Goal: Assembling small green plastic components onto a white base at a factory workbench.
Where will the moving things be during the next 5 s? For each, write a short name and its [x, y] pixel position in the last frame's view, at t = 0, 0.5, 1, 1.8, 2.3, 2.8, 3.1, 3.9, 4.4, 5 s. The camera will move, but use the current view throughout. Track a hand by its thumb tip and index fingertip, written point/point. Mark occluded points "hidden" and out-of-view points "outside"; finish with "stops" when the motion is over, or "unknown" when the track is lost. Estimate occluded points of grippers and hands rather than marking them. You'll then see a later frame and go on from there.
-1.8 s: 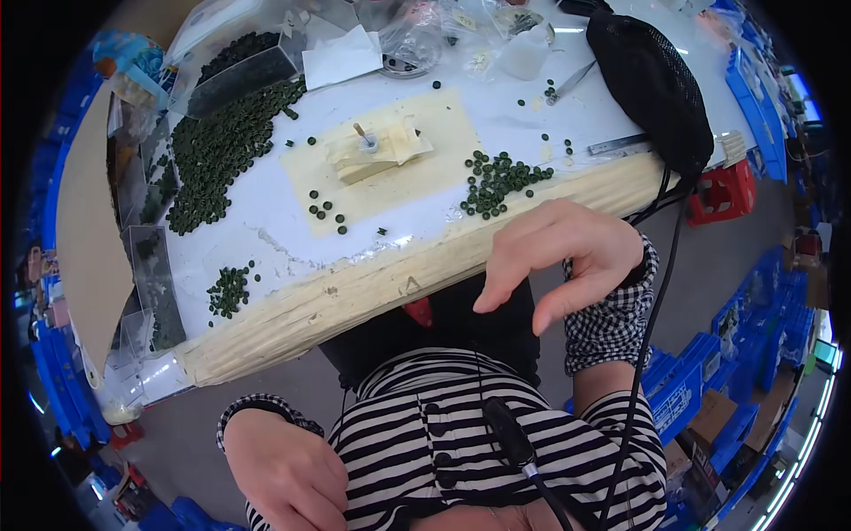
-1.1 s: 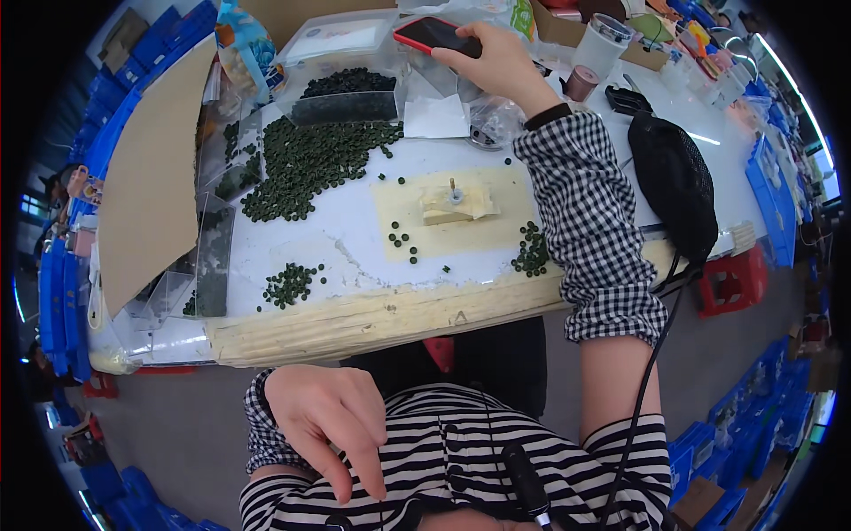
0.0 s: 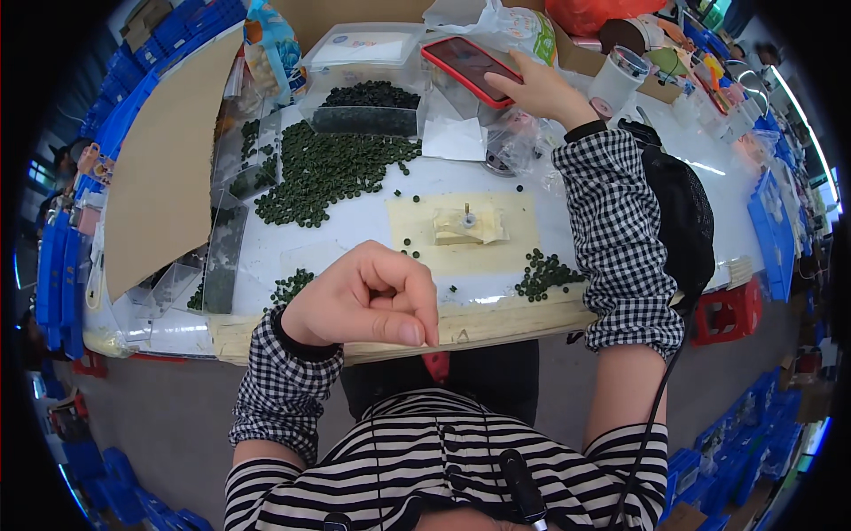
left hand: [421, 340]/[426, 337] [363, 168]/[367, 148] [362, 153]/[381, 152] [369, 158]/[382, 151] [372, 158]/[385, 152] stops
right hand: [489, 78]/[512, 56] [512, 62]/[503, 49] [513, 49]/[510, 29] [507, 56]/[501, 35] [518, 55]/[514, 39] [515, 56]/[509, 46] [512, 63]/[521, 71] [508, 47]/[501, 55] [495, 50]/[490, 62] [478, 35]/[473, 38]

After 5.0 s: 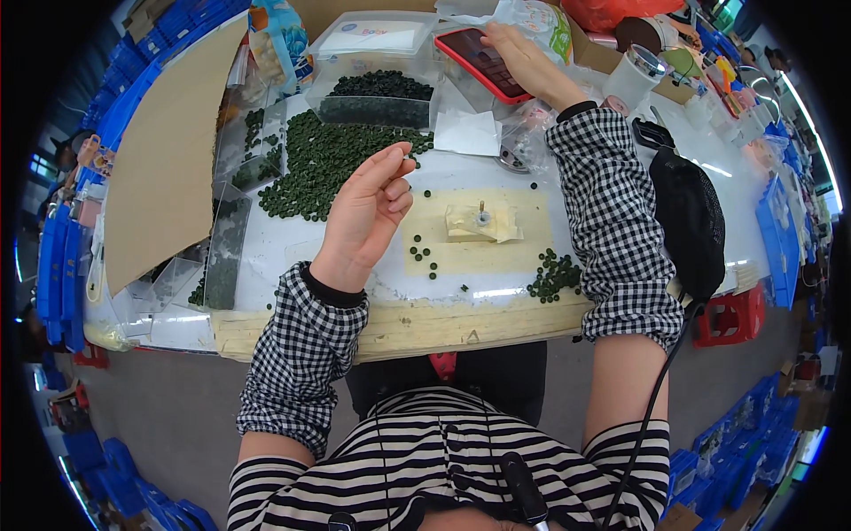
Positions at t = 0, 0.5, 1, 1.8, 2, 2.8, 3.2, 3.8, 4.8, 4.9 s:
smartphone in red case: [487, 64] [487, 64] [487, 64] [485, 63] [485, 61] [505, 78] stops
right hand: [497, 27]/[490, 30] [507, 18]/[491, 38] [494, 21]/[484, 27] [466, 73]/[499, 31] [472, 70]/[500, 27] [554, 220]/[548, 203] [494, 291]/[497, 286] [535, 290]/[541, 285] [493, 269]/[491, 252] [487, 268]/[487, 253]

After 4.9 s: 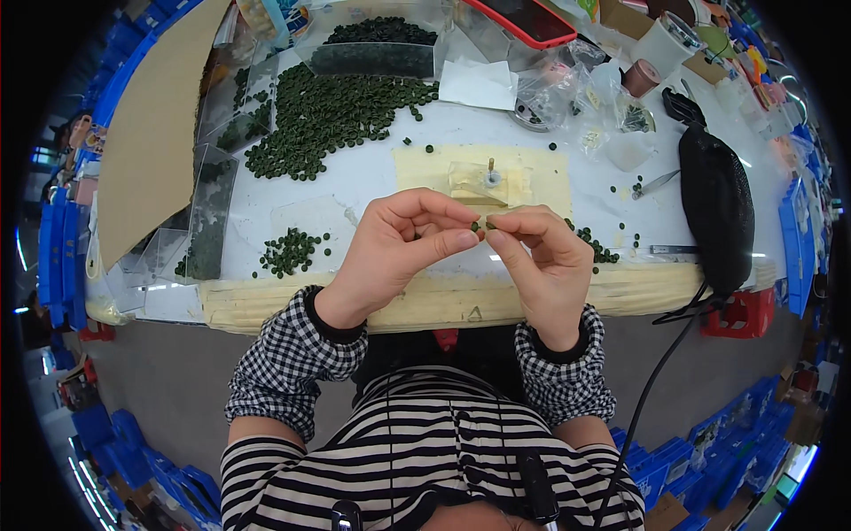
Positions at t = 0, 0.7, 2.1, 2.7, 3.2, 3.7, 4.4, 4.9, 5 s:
needle glue applicator: [491, 166] [491, 166] [491, 166] [491, 166] [491, 166] [491, 166] [491, 166] [514, 156] [524, 168]
small green plastic cap: [475, 227] [474, 227] [467, 227] [469, 220] [468, 222] [467, 222] [456, 204] [451, 200] [449, 203]
left hand: [467, 236]/[472, 215] [462, 238]/[465, 222] [450, 242]/[460, 222] [450, 237]/[458, 216] [448, 235]/[458, 218] [452, 234]/[459, 217] [443, 214]/[453, 202] [432, 207]/[451, 199] [433, 209]/[452, 200]
right hand: [493, 238]/[494, 220] [482, 237]/[485, 225] [476, 250]/[472, 224] [478, 247]/[473, 215] [473, 251]/[469, 216] unknown

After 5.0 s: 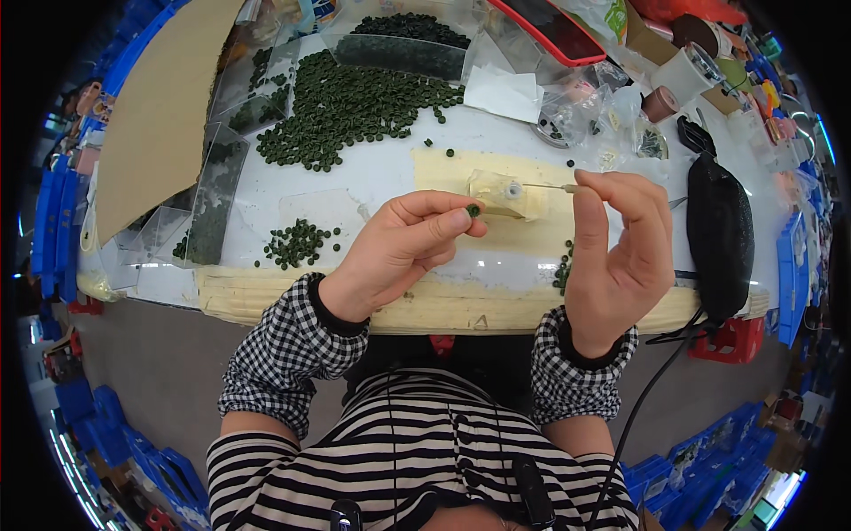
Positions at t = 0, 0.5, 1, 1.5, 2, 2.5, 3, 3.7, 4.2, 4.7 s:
needle glue applicator: [558, 187] [520, 200] [541, 190] [520, 178] stops
small green plastic cap: [473, 210] [480, 216] [479, 216] [478, 208] [482, 211] [482, 211] [481, 211] [482, 209] [455, 213] [455, 213]
left hand: [457, 214]/[476, 207] [461, 219]/[483, 209] [463, 219]/[483, 212] [464, 220]/[474, 203] [463, 228]/[471, 205] [464, 229]/[472, 209] [463, 228]/[472, 209] [464, 223]/[472, 204] [410, 235]/[415, 212] [354, 206]/[370, 182]
right hand: [568, 188]/[579, 181] [540, 189]/[533, 186] [564, 183]/[555, 179] [531, 184]/[539, 175] [498, 239]/[496, 209] [493, 243]/[489, 209] [491, 243]/[491, 209] [497, 234]/[496, 203] [565, 241]/[569, 223] [570, 280]/[577, 277]

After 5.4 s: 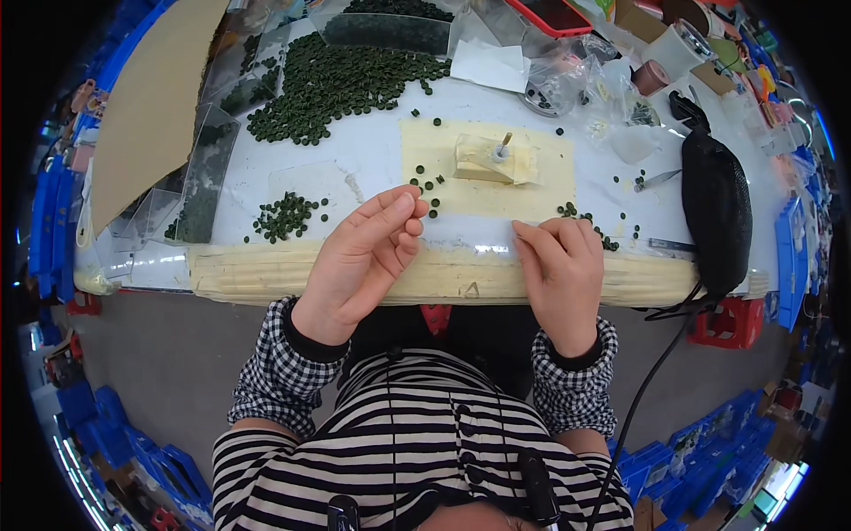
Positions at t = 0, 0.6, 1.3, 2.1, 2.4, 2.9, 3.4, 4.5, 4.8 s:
left hand: [396, 193]/[419, 191] [423, 211]/[442, 205] [447, 236]/[465, 219] [464, 257]/[462, 231] [470, 251]/[471, 230] [466, 250]/[467, 229] [463, 246]/[466, 223] stops
right hand: [528, 243]/[530, 233] [537, 232]/[542, 225] [495, 243]/[503, 234] [483, 244]/[491, 237] [484, 243]/[493, 235] [488, 245]/[491, 234] [488, 247]/[488, 227] [484, 258]/[482, 227] [487, 264]/[486, 235]

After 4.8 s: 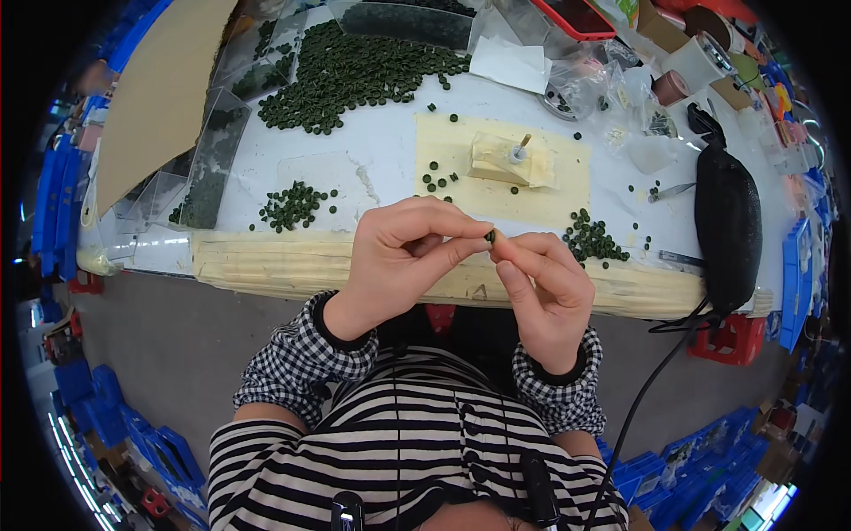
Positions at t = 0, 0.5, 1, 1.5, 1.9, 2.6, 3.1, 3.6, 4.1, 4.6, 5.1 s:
needle glue applicator: [525, 142] [525, 142] [525, 142] [525, 142] [525, 142] [542, 168] [515, 170] [520, 168] [520, 146] [523, 158] [523, 158]
small green plastic cap: [489, 236] [490, 237] [492, 231] [491, 223] [488, 204] [474, 187] [480, 194] [479, 192] [467, 180] [475, 184] [476, 187]
left hand: [468, 248]/[479, 229] [470, 250]/[480, 231] [472, 246]/[479, 228] [469, 239]/[478, 220] [473, 215]/[481, 196] [455, 187]/[475, 182] [460, 194]/[484, 184] [460, 196]/[481, 186] [454, 195]/[457, 173] [463, 200]/[466, 174] [465, 201]/[465, 178]
right hand: [496, 267]/[498, 238] [495, 267]/[497, 237] [498, 261]/[499, 231] [496, 254]/[497, 223] [523, 223]/[527, 192] [557, 160]/[563, 154] [529, 162]/[526, 163] [541, 157]/[535, 159] [531, 152]/[539, 144] [494, 217]/[492, 183] [487, 223]/[486, 185]

